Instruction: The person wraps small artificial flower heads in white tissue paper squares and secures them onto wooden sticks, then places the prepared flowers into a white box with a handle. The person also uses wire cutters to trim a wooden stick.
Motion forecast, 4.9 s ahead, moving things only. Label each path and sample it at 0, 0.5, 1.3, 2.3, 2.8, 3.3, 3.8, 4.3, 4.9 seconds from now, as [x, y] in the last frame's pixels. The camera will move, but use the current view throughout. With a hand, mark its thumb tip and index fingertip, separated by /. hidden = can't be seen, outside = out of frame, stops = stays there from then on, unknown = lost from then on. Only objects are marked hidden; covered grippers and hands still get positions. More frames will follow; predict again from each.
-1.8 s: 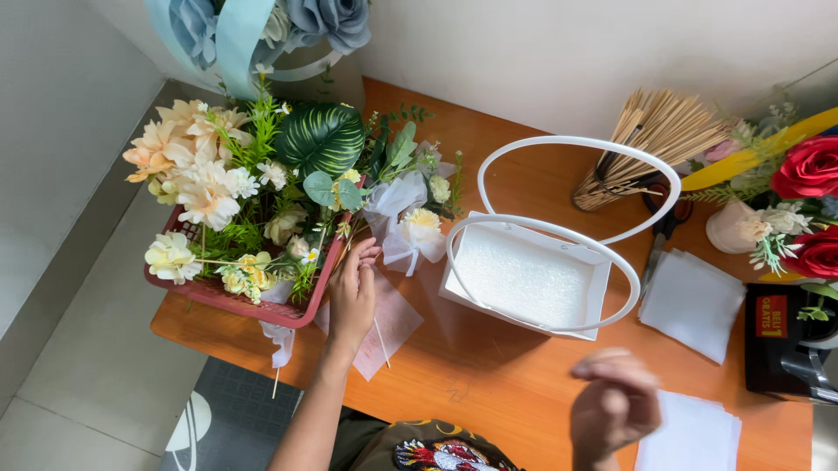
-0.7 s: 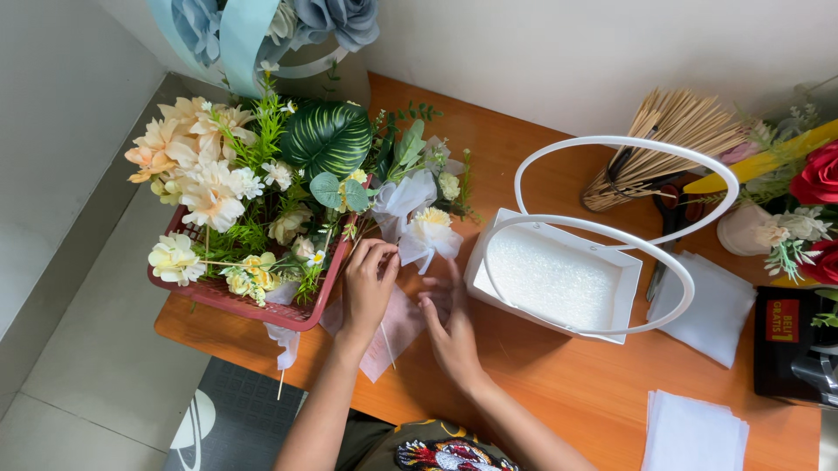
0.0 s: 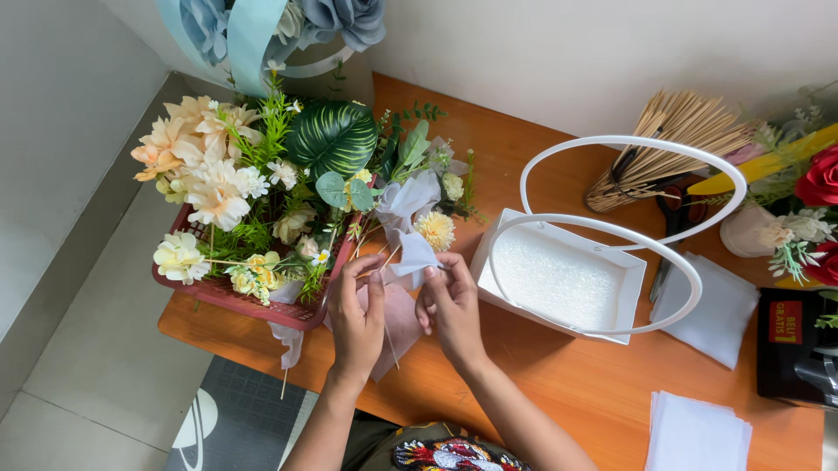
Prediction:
white tissue flower on a wooden stick: [414, 259] [426, 274] [454, 286] [472, 278] [485, 284] [477, 283] [458, 288] [470, 279] [437, 263]
left hand: [371, 273]/[379, 257] [402, 291]/[416, 307] [435, 329]/[453, 305] [489, 271]/[501, 266] [520, 314]/[529, 291] [498, 272]/[509, 311] [457, 249]/[460, 309] [460, 314]/[481, 226] [465, 278]/[455, 259]
right hand: [432, 269]/[426, 261] [456, 296]/[456, 252] [455, 306]/[453, 329] [488, 296]/[476, 295] [499, 303]/[496, 301] [484, 311]/[483, 324] [470, 319]/[472, 324] [489, 315]/[481, 320] [505, 298]/[478, 296]

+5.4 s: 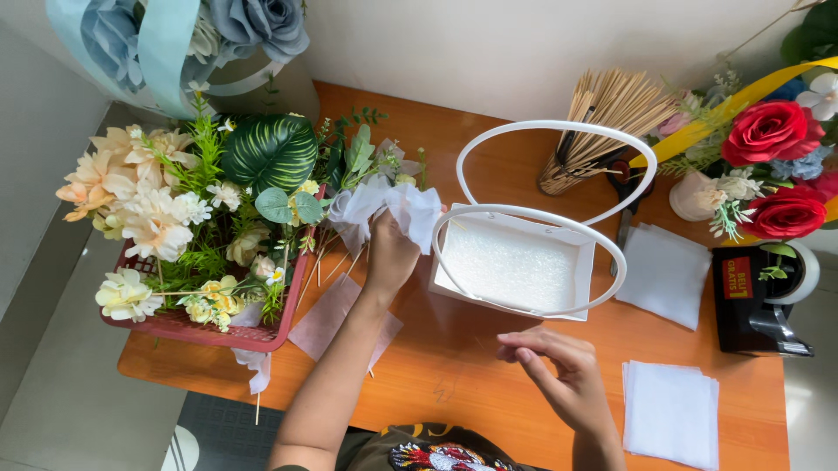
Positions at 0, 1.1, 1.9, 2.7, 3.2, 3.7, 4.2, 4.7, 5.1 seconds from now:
white tissue flower on a wooden stick: [414, 213] [454, 213] [469, 217] [460, 209] [446, 213] [438, 219] stops
white tissue flower on a wooden stick: [363, 200] [363, 200] [363, 200] [363, 200] [363, 200] [363, 200] [357, 203] [349, 211] [358, 216]
left hand: [433, 221]/[432, 213] [458, 221]/[455, 200] [442, 242]/[462, 200] [456, 221]/[447, 194] [448, 239]/[435, 187] [337, 246]/[344, 228] [354, 237]/[354, 232] [365, 255]/[355, 237] [360, 248]/[359, 238]
right hand: [519, 348]/[500, 342] [534, 262]/[531, 255] [533, 261]/[528, 258] [533, 264]/[528, 258] [533, 266]/[528, 263] [582, 264]/[576, 253] [647, 328]/[651, 319] [391, 321]/[383, 292] [380, 299]/[374, 276]

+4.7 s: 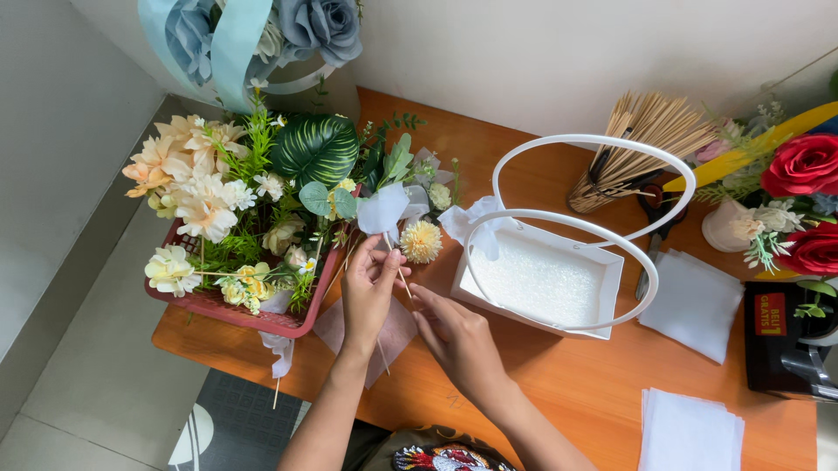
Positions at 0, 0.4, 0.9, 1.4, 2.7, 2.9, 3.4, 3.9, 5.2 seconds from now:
white tissue flower on a wooden stick: [384, 211] [391, 216] [403, 229] [417, 242] [448, 263] [430, 276] [427, 270] [428, 276] [439, 277]
left hand: [397, 253]/[388, 236] [392, 245]/[391, 237] [376, 234]/[388, 215] [420, 272]/[399, 238] [425, 313]/[416, 273] [459, 318]/[465, 287] [438, 266]/[463, 293] [414, 267]/[460, 300] [458, 320]/[451, 295]
right hand: [417, 318]/[412, 288] [408, 296]/[404, 273] [424, 306]/[423, 283] [432, 321]/[429, 298] [460, 295]/[461, 302] [452, 300]/[449, 305] [446, 310]/[445, 314] [441, 299]/[436, 299] [455, 301]/[468, 306]

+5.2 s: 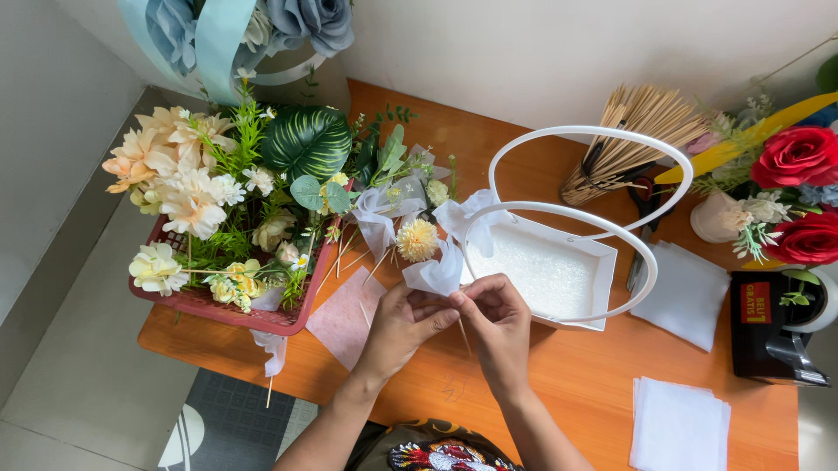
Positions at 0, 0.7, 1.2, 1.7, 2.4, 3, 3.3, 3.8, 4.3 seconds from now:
white tissue flower on a wooden stick: [436, 271] [422, 252] [432, 247] [432, 252] [427, 249] [430, 254] [422, 254] [392, 270] [411, 249]
left hand: [456, 314]/[448, 289] [444, 295]/[444, 292] [436, 287]/[439, 294] [444, 295]/[451, 306] [438, 285]/[449, 292] [439, 290]/[453, 292] [420, 291]/[432, 300] [433, 280]/[433, 283] [440, 276]/[456, 286]
right hand: [454, 296]/[467, 300] [449, 309]/[451, 300] [447, 316]/[447, 311] [456, 320]/[460, 314] [457, 305]/[449, 311] [455, 302]/[446, 312] [440, 312]/[429, 304] [441, 311]/[430, 305] [455, 301]/[442, 300]

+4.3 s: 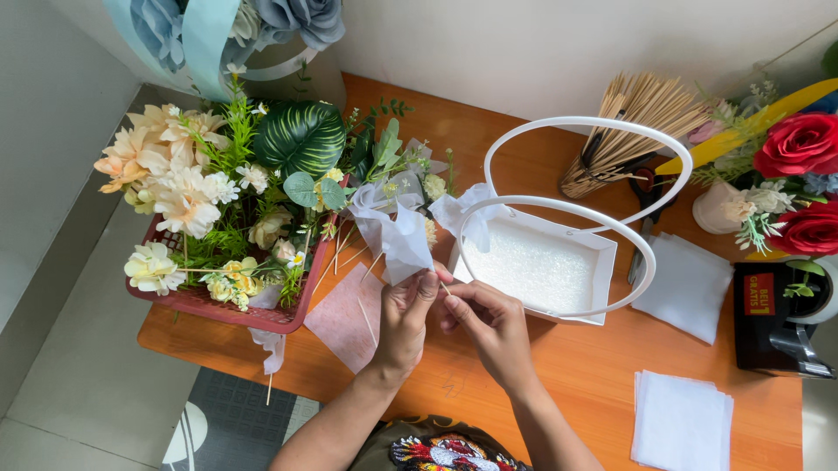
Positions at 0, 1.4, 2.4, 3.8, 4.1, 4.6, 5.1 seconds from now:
white tissue flower on a wooden stick: [406, 245] [361, 232] [433, 213] [450, 214] [457, 214] [463, 217] [454, 216]
left hand: [436, 272]/[452, 282] [407, 236]/[413, 218] [461, 227]/[462, 225] [455, 234]/[449, 226] [459, 235]/[457, 229] [461, 240]/[460, 233] [490, 242]/[474, 219]
right hand: [451, 297]/[438, 296] [507, 241]/[474, 218] [490, 219]/[477, 206] [473, 228]/[474, 230] [470, 236]/[476, 231] [478, 245]/[478, 239] [478, 244]/[475, 234]

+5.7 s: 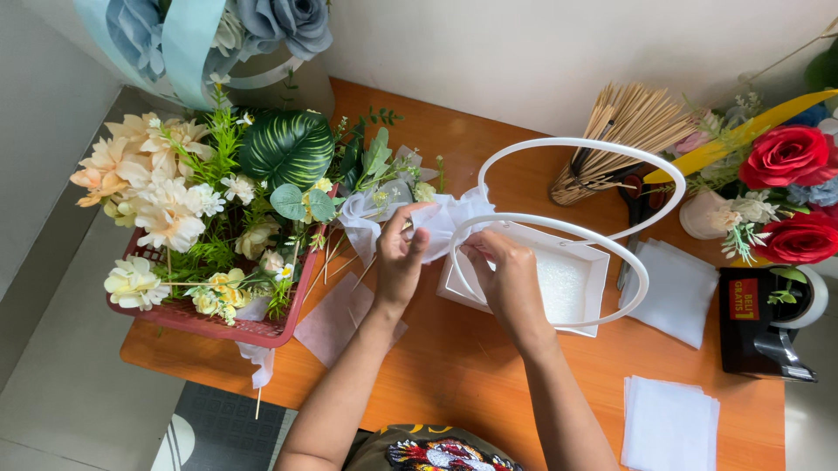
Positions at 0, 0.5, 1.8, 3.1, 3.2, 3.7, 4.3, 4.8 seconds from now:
white tissue flower on a wooden stick: [359, 225] [359, 225] [347, 245] [391, 288] [387, 280] [378, 272] [394, 281] [403, 271]
left hand: [428, 227]/[432, 208] [352, 256]/[359, 243] [326, 286]/[336, 265] [413, 293]/[404, 274] [410, 300]/[410, 265] [398, 262]/[411, 273] [390, 250]/[429, 256] [441, 293]/[436, 280]
right hand: [467, 252]/[463, 247] [489, 255]/[480, 239] [375, 265]/[371, 233] [415, 291]/[407, 289] [409, 291]/[402, 289] [392, 303]/[388, 293] [387, 308]/[390, 304] [411, 292]/[417, 279]

